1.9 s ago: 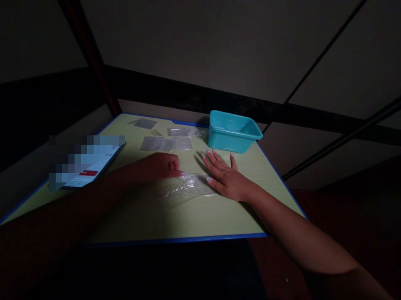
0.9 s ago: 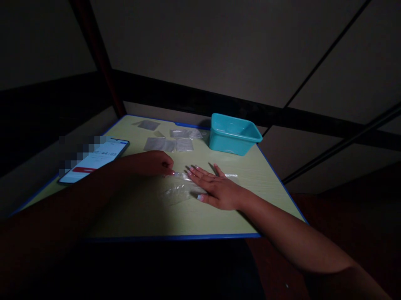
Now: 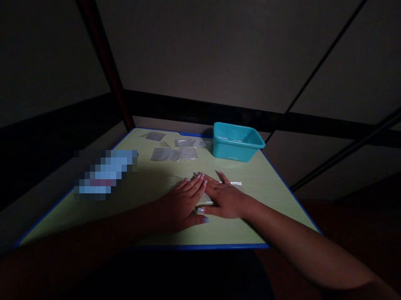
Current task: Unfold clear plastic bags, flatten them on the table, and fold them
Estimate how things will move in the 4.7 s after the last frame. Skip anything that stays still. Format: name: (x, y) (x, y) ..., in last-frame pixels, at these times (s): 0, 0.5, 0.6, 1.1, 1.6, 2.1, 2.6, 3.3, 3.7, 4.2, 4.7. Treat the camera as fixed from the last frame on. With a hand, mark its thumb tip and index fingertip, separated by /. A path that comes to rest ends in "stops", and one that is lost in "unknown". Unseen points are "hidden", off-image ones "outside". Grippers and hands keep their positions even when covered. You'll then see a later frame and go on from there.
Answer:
clear plastic bag: (203, 198) (191, 194) (191, 194) (190, 192) (194, 192) (201, 191) (201, 191) (201, 188) (202, 189) (202, 186) (196, 186)
left hand: (207, 218)/(209, 185) (189, 180)/(186, 179) (189, 178)/(184, 181) (185, 176)/(173, 180) (191, 178)/(184, 178) (187, 180)/(184, 182) (188, 180)/(183, 183) (186, 173)/(179, 179) (189, 180)/(185, 180) (187, 173)/(182, 177) (183, 168)/(181, 168)

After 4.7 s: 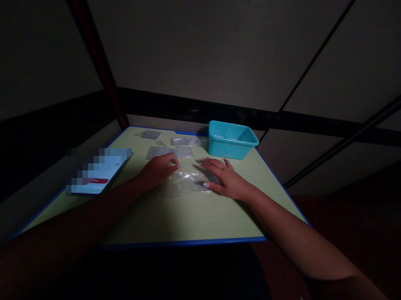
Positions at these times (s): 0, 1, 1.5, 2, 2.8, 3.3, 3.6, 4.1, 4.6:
left hand: (179, 166)/(177, 166) (182, 173)/(171, 177) (178, 190)/(171, 185) (179, 190)/(170, 179) (182, 182)/(176, 178) (182, 176)/(175, 182) (180, 176)/(172, 181) (179, 170)/(176, 170) (185, 179)/(184, 174)
right hand: (205, 184)/(201, 165) (203, 203)/(192, 176) stops

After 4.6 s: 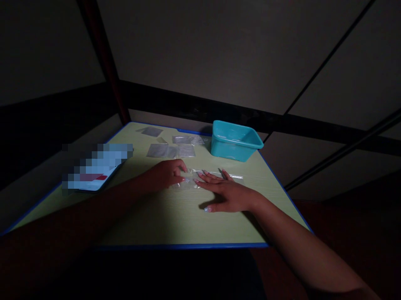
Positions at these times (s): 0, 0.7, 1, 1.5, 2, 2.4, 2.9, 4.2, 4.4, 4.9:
clear plastic bag: (191, 179) (189, 181) (191, 184) (189, 185) (200, 187) (203, 191) (199, 190) (201, 183) stops
left hand: (186, 179)/(185, 174) (183, 166)/(182, 162) (188, 172)/(188, 165) (182, 178)/(187, 163) (196, 194)/(206, 172) (206, 211)/(209, 181) (205, 206)/(200, 178) (191, 182)/(195, 166) (191, 187)/(196, 170) (190, 189)/(188, 167)

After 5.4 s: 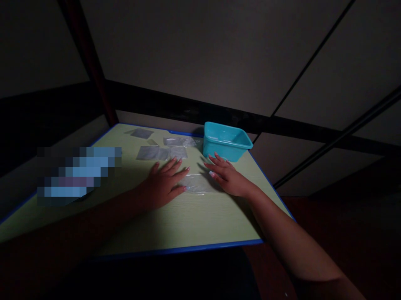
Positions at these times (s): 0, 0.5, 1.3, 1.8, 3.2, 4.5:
clear plastic bag: (196, 183) (197, 184) (199, 191) (199, 192) (201, 191) (190, 192)
left hand: (184, 187)/(188, 169) (184, 191)/(190, 174) (183, 199)/(195, 184) (184, 195)/(195, 180) (187, 215)/(200, 190) (186, 196)/(191, 175)
right hand: (211, 175)/(204, 164) (213, 173)/(207, 165) (216, 170)/(211, 164) (209, 177)/(204, 169) (212, 170)/(210, 166) (195, 194)/(189, 172)

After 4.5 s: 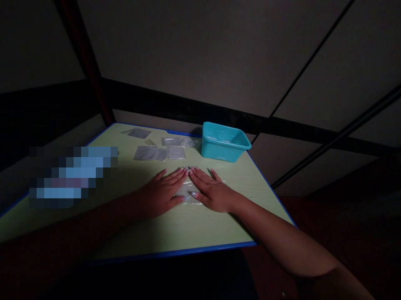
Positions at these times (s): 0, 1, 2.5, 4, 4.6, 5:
left hand: (184, 197)/(189, 175) (186, 196)/(192, 174) (180, 199)/(188, 177) (180, 190)/(190, 175) (179, 200)/(187, 176) (182, 203)/(192, 179)
right hand: (193, 195)/(188, 172) (202, 203)/(198, 167) unknown

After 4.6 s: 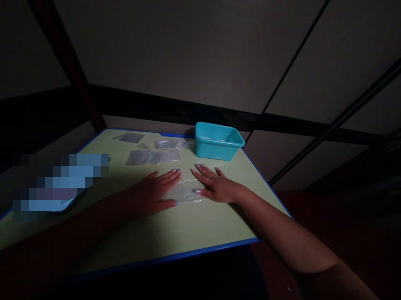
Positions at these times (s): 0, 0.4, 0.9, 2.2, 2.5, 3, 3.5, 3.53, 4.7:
clear plastic bag: (187, 191) (189, 191) (194, 191) (196, 190) (196, 191) (194, 190) (189, 191) (189, 191) (196, 187)
left hand: (176, 203)/(183, 178) (178, 206)/(188, 180) (180, 226)/(194, 192) (178, 223)/(194, 201) (178, 222)/(193, 202) (178, 219)/(193, 200) (179, 212)/(192, 197) (179, 213)/(192, 198) (180, 207)/(192, 192)

